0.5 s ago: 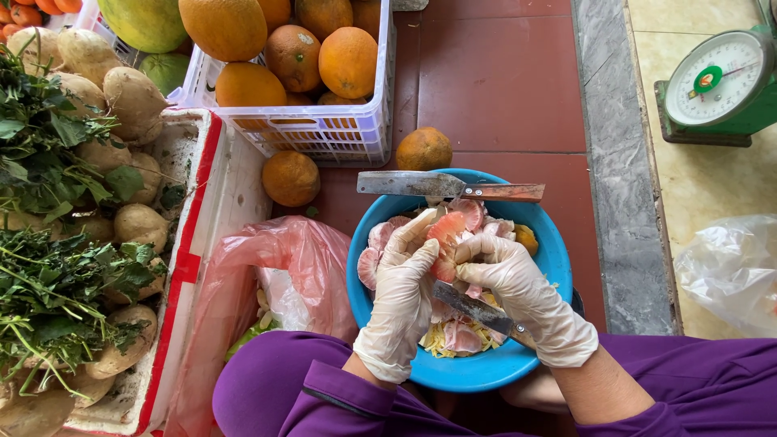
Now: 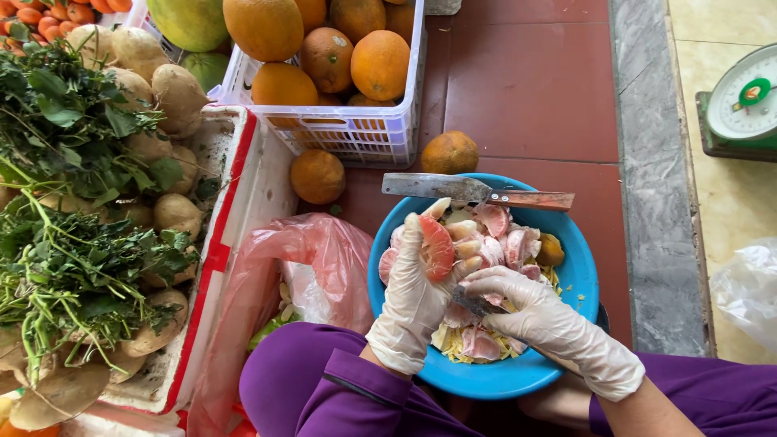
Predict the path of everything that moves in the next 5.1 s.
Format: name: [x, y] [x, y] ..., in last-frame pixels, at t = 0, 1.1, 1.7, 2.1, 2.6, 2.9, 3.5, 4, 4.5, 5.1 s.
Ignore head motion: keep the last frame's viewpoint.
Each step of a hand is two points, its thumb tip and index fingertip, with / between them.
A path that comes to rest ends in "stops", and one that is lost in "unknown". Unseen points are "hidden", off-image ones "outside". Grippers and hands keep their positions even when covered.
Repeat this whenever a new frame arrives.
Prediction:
long dark knife with wooden handle: [488, 310] [567, 330] [502, 315] [501, 312] [493, 285] [488, 294] [479, 266] [556, 230] [520, 309] [485, 270]
pink pomelo segment: [436, 248] [434, 237] [426, 224] [425, 222] [436, 220] [437, 225] [455, 230] [466, 246] [443, 218] [470, 222]
left hand: [407, 222]/[443, 203] [406, 210]/[435, 203] [395, 206]/[422, 197] [396, 204]/[419, 196] [419, 211]/[435, 207] [424, 206]/[440, 200] [435, 221]/[451, 211] [455, 205]/[475, 196] [420, 199]/[451, 185] [453, 212]/[487, 203]
right hand: [488, 325]/[470, 297] [558, 334]/[535, 330] [502, 360]/[502, 283] [501, 350]/[501, 276] [497, 326]/[491, 252] [490, 332]/[492, 262] [480, 303]/[478, 247] [551, 248]/[523, 212] [524, 348]/[532, 265] [482, 304]/[487, 235]

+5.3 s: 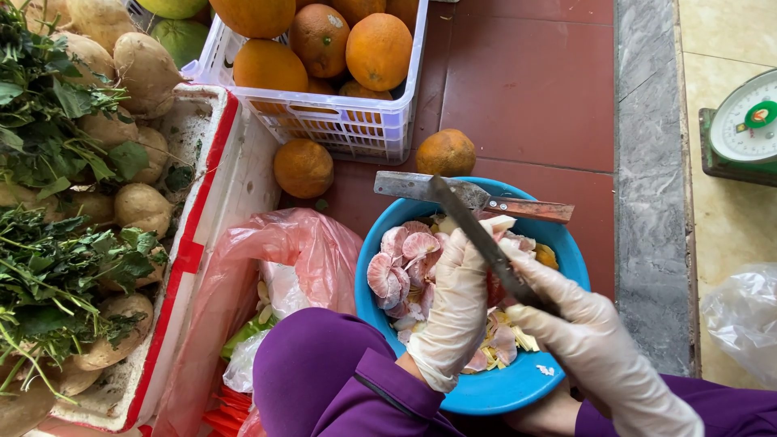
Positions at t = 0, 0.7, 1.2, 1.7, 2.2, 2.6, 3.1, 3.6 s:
long dark knife with wooden handle: [516, 288] [553, 333] [535, 314] [532, 300] [605, 273] [484, 357] [518, 378] [518, 378]
pink pomelo segment: [494, 283] [497, 288] [516, 304] [515, 303] [489, 272] [464, 249] [475, 240] [531, 261]
left hand: [486, 234]/[523, 228] [491, 228]/[531, 239] [499, 241]/[534, 260] [501, 241]/[533, 264] [474, 224]/[521, 230] [435, 210]/[478, 202] [429, 211]/[469, 193] [506, 221]/[530, 220]
right hand: [515, 324]/[513, 259] [560, 379]/[553, 279] [532, 358]/[530, 267] [529, 342]/[530, 266] [608, 304]/[575, 241] [480, 372]/[479, 333] [578, 347]/[563, 322] [524, 275]/[521, 244]

